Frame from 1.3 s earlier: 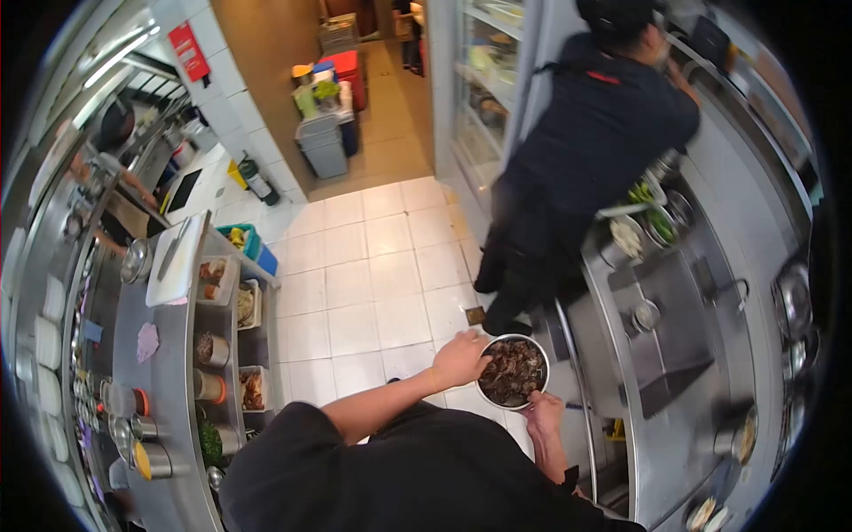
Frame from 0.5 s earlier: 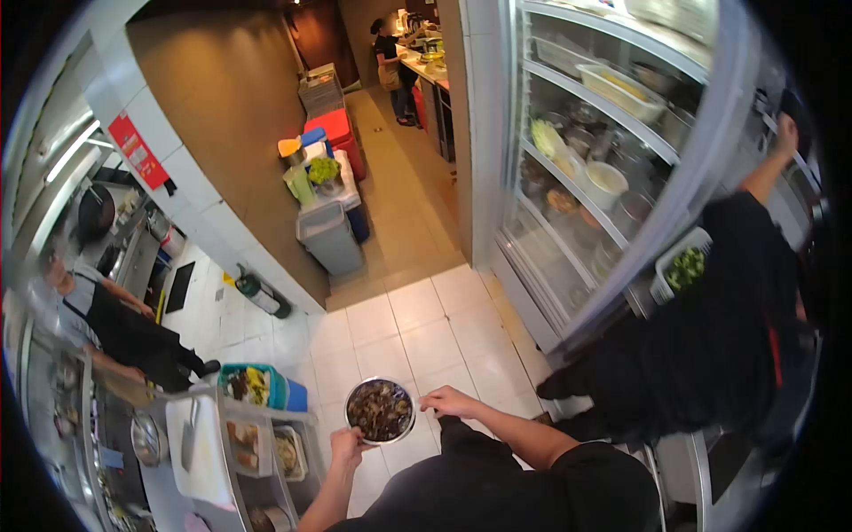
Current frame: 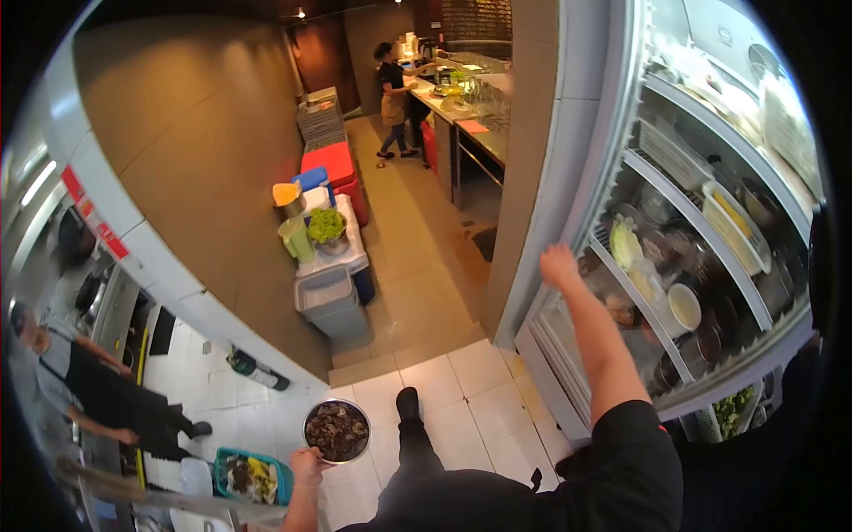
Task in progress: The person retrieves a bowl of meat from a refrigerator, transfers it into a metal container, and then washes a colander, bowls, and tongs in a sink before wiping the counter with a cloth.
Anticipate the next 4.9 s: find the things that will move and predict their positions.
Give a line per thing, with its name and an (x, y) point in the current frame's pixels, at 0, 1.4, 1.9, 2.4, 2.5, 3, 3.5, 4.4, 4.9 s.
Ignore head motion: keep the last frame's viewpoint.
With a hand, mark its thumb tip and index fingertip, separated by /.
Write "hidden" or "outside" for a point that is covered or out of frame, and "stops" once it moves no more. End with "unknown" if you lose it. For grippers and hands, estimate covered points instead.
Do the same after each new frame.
steel bowl of dark cooked meat: (337, 431) (488, 295) (560, 363) (593, 391) (593, 391) (595, 392) (596, 392) (598, 387) hidden
glass refrigerator door: (682, 239) (609, 499) (578, 511) (596, 480) (601, 475) (598, 479) (590, 480) (548, 505) (616, 490)
left hand: (316, 449)/(317, 449) (472, 286)/(472, 288) (549, 347)/(550, 348) (581, 381)/(581, 384) (584, 382)/(582, 385) (587, 381)/(586, 384) (590, 379)/(589, 382) (564, 391)/(562, 394) (464, 339)/(473, 337)
right hand: (546, 264)/(547, 259) (460, 417)/(475, 443) (454, 477)/(454, 495) (446, 486)/(439, 497) (452, 488)/(447, 495) (448, 507)/(448, 515) (453, 511)/(452, 518) (454, 511)/(451, 519) (452, 471)/(461, 487)

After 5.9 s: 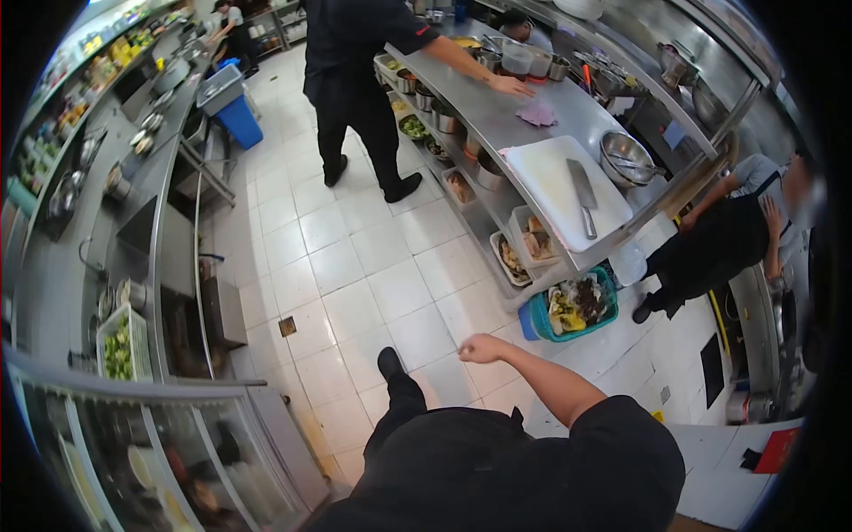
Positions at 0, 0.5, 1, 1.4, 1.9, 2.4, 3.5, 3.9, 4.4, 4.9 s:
deep cylindrical steel pot: (490, 169) (490, 169) hidden hidden hidden (460, 197) (472, 65) (474, 68) (488, 62) (524, 68)
small shallow steel bowl: hidden hidden hidden (413, 24) (413, 24) (413, 24) (417, 19) (413, 13) (423, 52) (494, 96)
left hand: (247, 517)/(254, 518) (367, 256)/(365, 249) (316, 335)/(310, 337) (316, 273)/(313, 279) (314, 235)/(314, 238) (375, 80)/(374, 84) (420, 26)/(421, 24) (408, 12)/(410, 13) (418, 50)/(420, 51) (472, 99)/(477, 104)
right hand: (463, 356)/(464, 352) (452, 327)/(457, 329) (480, 293)/(485, 299) (491, 204)/(491, 213) (494, 201)/(496, 209) (462, 249)/(466, 250) (476, 108)/(477, 120) (479, 110)/(465, 122) (480, 109)/(480, 117) (510, 122)/(521, 130)

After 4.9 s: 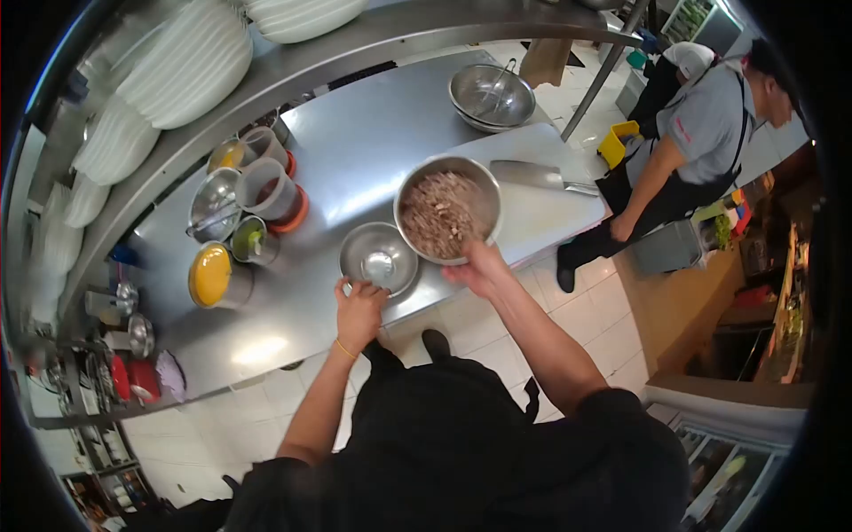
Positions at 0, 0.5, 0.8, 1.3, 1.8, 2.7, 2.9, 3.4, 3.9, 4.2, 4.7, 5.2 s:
deep cylindrical steel pot: (449, 209) (444, 183) (425, 197) (399, 195) (392, 188) (390, 187) (389, 187) (390, 189) (390, 183) (386, 179) (370, 179) (367, 179)
small shallow steel bowl: (378, 259) (403, 256) (401, 259) (408, 245) (402, 249) stops
left hand: (376, 298)/(384, 291) (400, 297)/(392, 279) (382, 270)/(362, 249) (387, 244)/(361, 217) (381, 245)/(358, 221) (412, 248)/(408, 230) (419, 245)/(406, 221) (422, 240)/(409, 217) (400, 232)/(394, 218) (357, 218)/(344, 221) (336, 203)/(312, 171) (340, 215)/(319, 174)
right hand: (468, 253)/(463, 236) (469, 220)/(458, 210) (457, 211)/(454, 208) (437, 202)/(444, 176) (431, 201)/(438, 170) (430, 202)/(439, 166) (431, 196)/(433, 168) (433, 204)/(441, 165) (431, 192)/(437, 159) (431, 178)/(428, 151) (401, 194)/(398, 179) (358, 190)/(362, 177)

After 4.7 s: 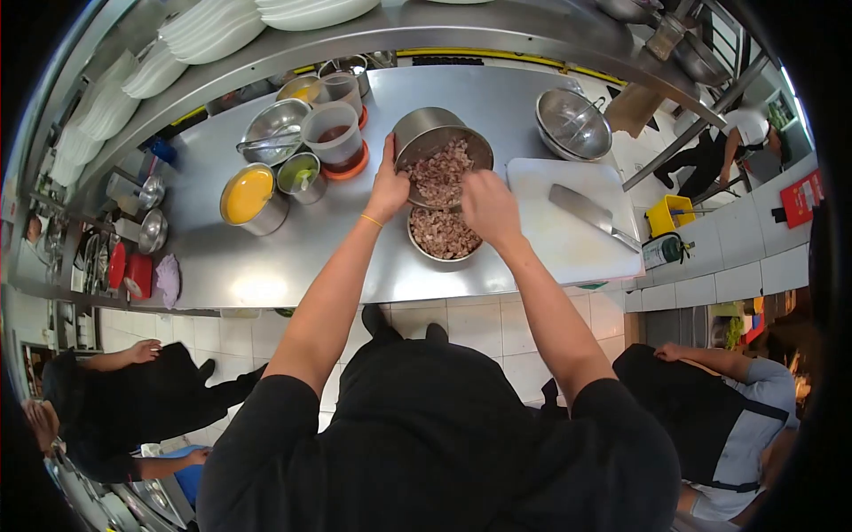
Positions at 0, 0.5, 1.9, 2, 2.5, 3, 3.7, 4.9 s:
deep cylindrical steel pot: (442, 157) (443, 155) (441, 153) (444, 151) (441, 152) (440, 151) (454, 174) (365, 173)
left hand: (402, 168)/(389, 130) (403, 179)/(398, 133) (401, 180)/(394, 137) (401, 178)/(394, 135) (398, 182)/(389, 135) (397, 187)/(391, 140) (425, 213)/(415, 164) (352, 209)/(335, 182)
right hand: (470, 181)/(473, 166) (426, 164)/(433, 154) (429, 178)/(432, 163) (421, 172)/(421, 157) (407, 176)/(405, 165) (426, 176)/(428, 160) (430, 222)/(427, 188) (492, 197)/(486, 190)

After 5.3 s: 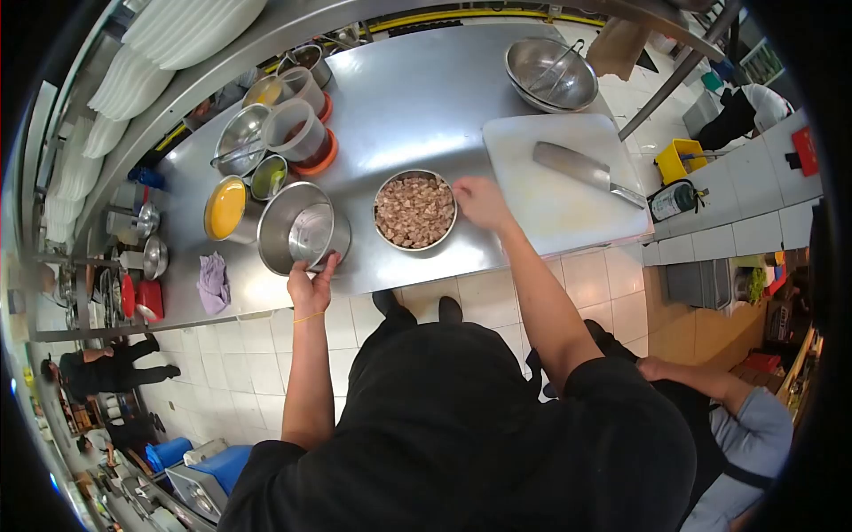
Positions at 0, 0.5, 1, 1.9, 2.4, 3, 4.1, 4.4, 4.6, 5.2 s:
deep cylindrical steel pot: (302, 230) (299, 229) (299, 229) (299, 229) (299, 229) (299, 229) (299, 229) (297, 207) (278, 311) outside
small shallow steel bowl: (414, 210) (414, 210) (414, 210) (403, 217) (382, 274) (442, 364) hidden hidden hidden hidden
left hand: (306, 258)/(316, 250) (404, 199)/(388, 175) (393, 189)/(389, 169) (384, 242)/(378, 244) (373, 305)/(367, 306) (429, 395)/(424, 398) (448, 468)/(442, 466) (486, 488)/(486, 486) (551, 465)/(556, 462) outside
right hand: (458, 186)/(454, 185) (409, 220)/(419, 184) (424, 202)/(426, 171) (469, 190)/(465, 184) (389, 214)/(387, 210) (456, 330)/(465, 324) (358, 264)/(364, 264) (316, 226)/(324, 212) (309, 309)/(316, 299) outside

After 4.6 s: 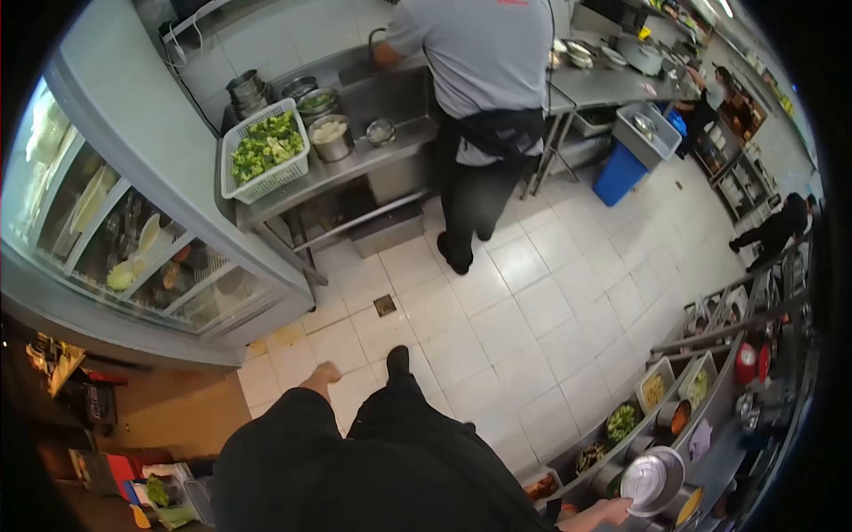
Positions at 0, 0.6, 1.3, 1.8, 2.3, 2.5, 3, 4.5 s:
deep cylindrical steel pot: (651, 481) (425, 221) (364, 129) (379, 118) (385, 118) (392, 118) (402, 119) (397, 85)
left hand: (340, 371)/(334, 371) (386, 182)/(385, 191) (334, 60)/(336, 56) (380, 67)/(382, 68) (393, 70)/(396, 71) (405, 73)/(408, 74) (414, 67)/(416, 69) (381, 75)/(384, 66)
right hand: (629, 495)/(624, 498) (451, 235)/(449, 233) (388, 127)/(391, 130) (396, 124)/(399, 128) (400, 124)/(403, 128) (407, 123)/(409, 128) (416, 120)/(418, 125) (395, 94)/(397, 94)

